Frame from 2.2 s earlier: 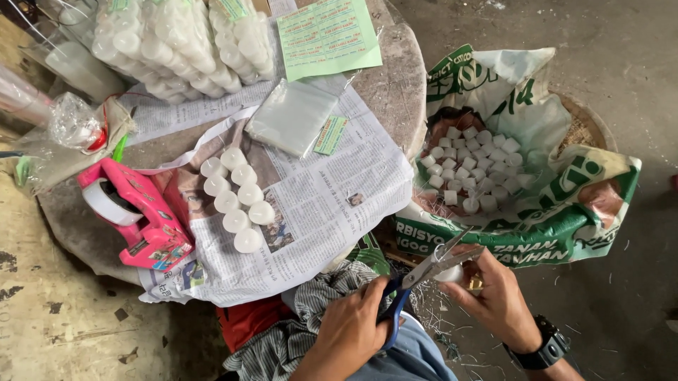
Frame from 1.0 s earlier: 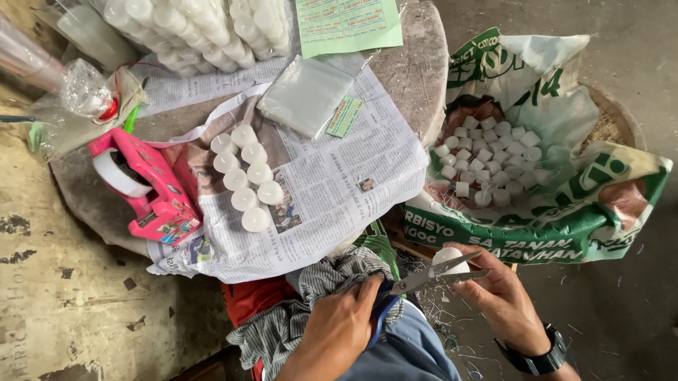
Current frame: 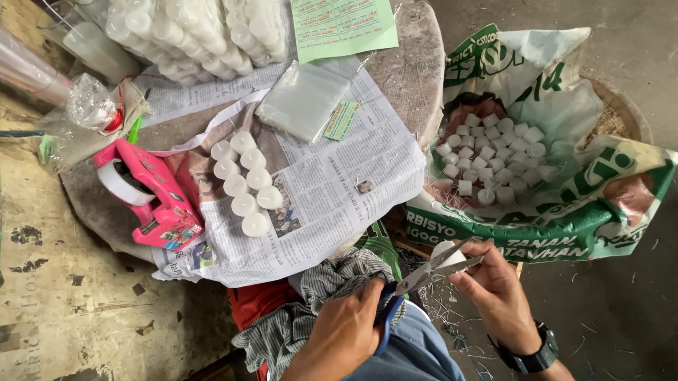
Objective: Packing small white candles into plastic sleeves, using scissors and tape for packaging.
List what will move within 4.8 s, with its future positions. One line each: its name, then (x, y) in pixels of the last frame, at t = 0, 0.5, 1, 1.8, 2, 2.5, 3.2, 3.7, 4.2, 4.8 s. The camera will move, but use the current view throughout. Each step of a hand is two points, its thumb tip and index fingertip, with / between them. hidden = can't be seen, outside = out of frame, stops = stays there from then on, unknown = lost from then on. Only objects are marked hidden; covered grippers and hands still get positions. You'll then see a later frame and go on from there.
blue-handled scissors: (404, 287) (405, 285) (399, 287) (406, 285) (409, 289) (410, 288) (410, 289) (378, 212) (388, 158) (354, 176)
small white candle: (448, 257) (451, 256) (451, 250) (455, 254) (464, 254) (465, 255) (472, 262) (463, 249) (437, 264) (403, 271)
grey striped cloth: (305, 303) (305, 303) (305, 303) (305, 303) (305, 303) (305, 303) (305, 303) (305, 303) (305, 303) (341, 286)
left hand: (373, 324)/(379, 289) (378, 322)/(381, 292) (370, 329)/(375, 287) (373, 322)/(380, 288) (380, 329)/(383, 291) (380, 325)/(386, 291) (391, 326)/(386, 299) (351, 255)/(352, 213) (361, 181)/(364, 180) (336, 277)/(319, 272)
right hand: (455, 274)/(460, 253) (451, 275)/(462, 247) (465, 265)/(461, 241) (457, 272)/(467, 249) (466, 269)/(478, 243) (459, 270)/(487, 257) (461, 269)/(479, 268) (463, 268)/(479, 243) (448, 274)/(446, 252) (417, 280)/(409, 258)

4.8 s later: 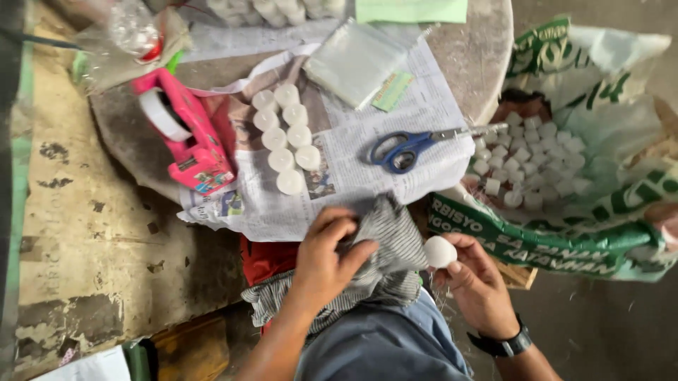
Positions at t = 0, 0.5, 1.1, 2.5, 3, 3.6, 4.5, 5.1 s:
small white candle: (440, 252) (441, 252) (466, 240) (465, 222) hidden hidden (423, 255) (409, 232)
grey striped cloth: (381, 254) (419, 237) (408, 229) (437, 248) (430, 241) (391, 219) (393, 243) (397, 253)
left hand: (378, 245)/(358, 238) (436, 253)/(435, 232) (423, 230)/(429, 216) (445, 264)/(458, 249) (444, 264)/(445, 236) (415, 202)/(407, 180) (424, 222)/(421, 216) (388, 227)/(392, 210)
right hand: (454, 263)/(446, 241) (445, 258)/(445, 238) (485, 247)/(472, 228) (470, 245)/(461, 225) (473, 240)/(455, 225) (403, 280)/(397, 258) (442, 256)/(428, 231) (405, 251)/(415, 226)

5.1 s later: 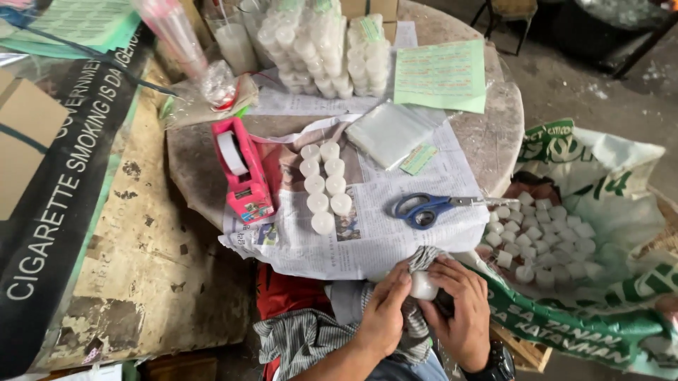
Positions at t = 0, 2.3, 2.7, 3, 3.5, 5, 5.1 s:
small white candle: (423, 285) (343, 222) stops
grey striped cloth: (411, 302) hidden hidden hidden (366, 319) stops
clear plastic sleeve: hidden (392, 123) (422, 63) (441, 44) (423, 131) (394, 280) (392, 291)
right hand: (421, 297)/(431, 275) (414, 111)/(412, 113) (444, 43)/(439, 49) (470, 19)/(467, 29) (447, 141)/(438, 137) (395, 307)/(389, 309) (395, 303)/(369, 313)

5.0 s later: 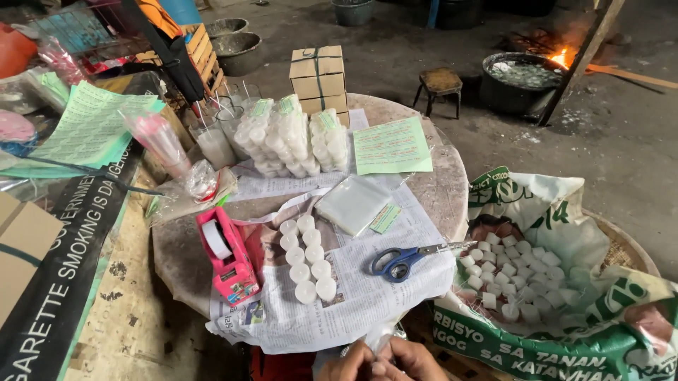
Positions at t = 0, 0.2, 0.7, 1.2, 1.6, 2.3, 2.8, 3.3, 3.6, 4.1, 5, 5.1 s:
blue-handled scissors: (410, 257) (410, 257) (410, 257) (410, 257) (410, 257) (410, 257) (409, 257) (418, 224) stops
clear plastic sleeve: (376, 339) (374, 349) (294, 330) (249, 333) (290, 322) (377, 279) (305, 243) (320, 237) (373, 233) (375, 214) (333, 275) (333, 275)
left hand: (379, 369)/(368, 365) (390, 347)/(378, 358) (289, 330)/(298, 331) (249, 354)/(241, 344) (287, 335)/(290, 335) (365, 295)/(363, 298) (287, 270)/(286, 272) (315, 262)/(312, 266) (361, 253)/(359, 253) (361, 234)/(365, 235) (305, 303)/(296, 284) (304, 303)/(286, 282)
right hand: (377, 363)/(373, 367) (375, 358)/(354, 374) (431, 343)/(427, 345) unknown

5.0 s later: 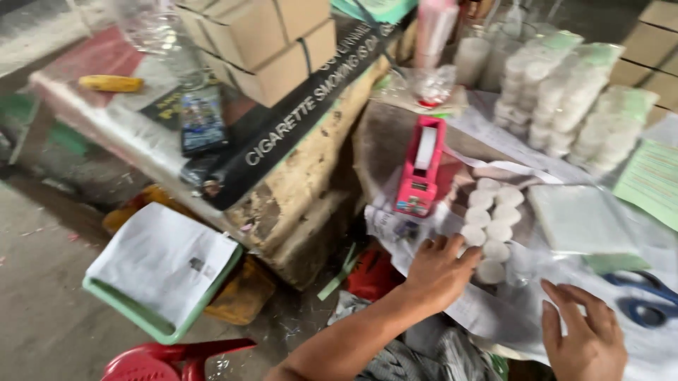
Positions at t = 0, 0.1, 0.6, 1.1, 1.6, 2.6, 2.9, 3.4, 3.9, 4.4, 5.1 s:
small white candle: (490, 272) (490, 272) (490, 272) (490, 272) (490, 275) (490, 280) (497, 283) (530, 305) (538, 310) (527, 303) (528, 309)
small white candle: (467, 255) (466, 257) (515, 280) (560, 296) (573, 298) (617, 272) stops
clear plastic sleeve: (521, 273) (521, 273) (538, 286) (553, 279) (540, 277) (540, 278) (542, 278) (554, 276) (542, 280) (539, 278) (531, 283)
left hand: (468, 270)/(476, 247) (470, 269)/(471, 238) (490, 297)/(488, 260) (530, 311)/(530, 295) (519, 289)/(517, 289) (500, 301)/(502, 279) (502, 301)/(500, 274) (537, 321)/(540, 310) (512, 292)/(510, 292) (512, 313)/(508, 292) (497, 316)/(494, 281)
right hand: (549, 302)/(547, 281) (547, 301)/(543, 281) (560, 302)/(556, 286) (558, 316)/(551, 300) (520, 311)/(549, 301) (540, 312)/(549, 294) (553, 316)/(556, 302) (555, 319)/(550, 304) (532, 327)/(562, 323) (543, 319)/(549, 317) (523, 325)/(552, 326)

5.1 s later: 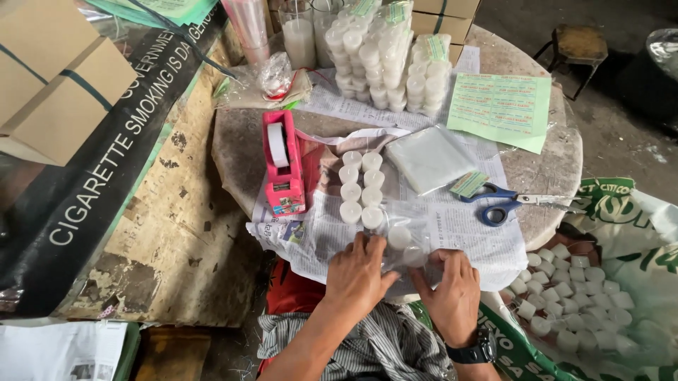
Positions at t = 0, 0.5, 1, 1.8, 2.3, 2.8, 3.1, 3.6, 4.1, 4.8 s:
small white candle: (414, 256) (417, 252) (415, 240) hidden hidden (411, 225) stops
small white candle: (351, 212) (351, 212) (349, 210) (391, 250) (391, 249) (390, 235) (390, 237) (392, 233) (389, 234) (391, 227)
clear plastic sleeve: (408, 233) (408, 234) (406, 228) (408, 218) stops
left hand: (393, 275)/(380, 245) (395, 262)/(387, 247) (384, 248)/(366, 223) (400, 262)/(401, 252) (381, 243)/(374, 238) (377, 252)/(379, 250) (379, 246)/(374, 238) (378, 245)/(367, 234) (381, 254)/(372, 251) (367, 224)/(364, 205)
right hand: (416, 271)/(435, 262) (417, 264)/(432, 253) (418, 257)/(435, 249) (409, 242)/(400, 234) (396, 259)/(405, 236) (400, 247)/(404, 235) (391, 250)/(404, 235) (397, 247)/(402, 233) (397, 246)/(405, 234) (416, 254)/(426, 238)

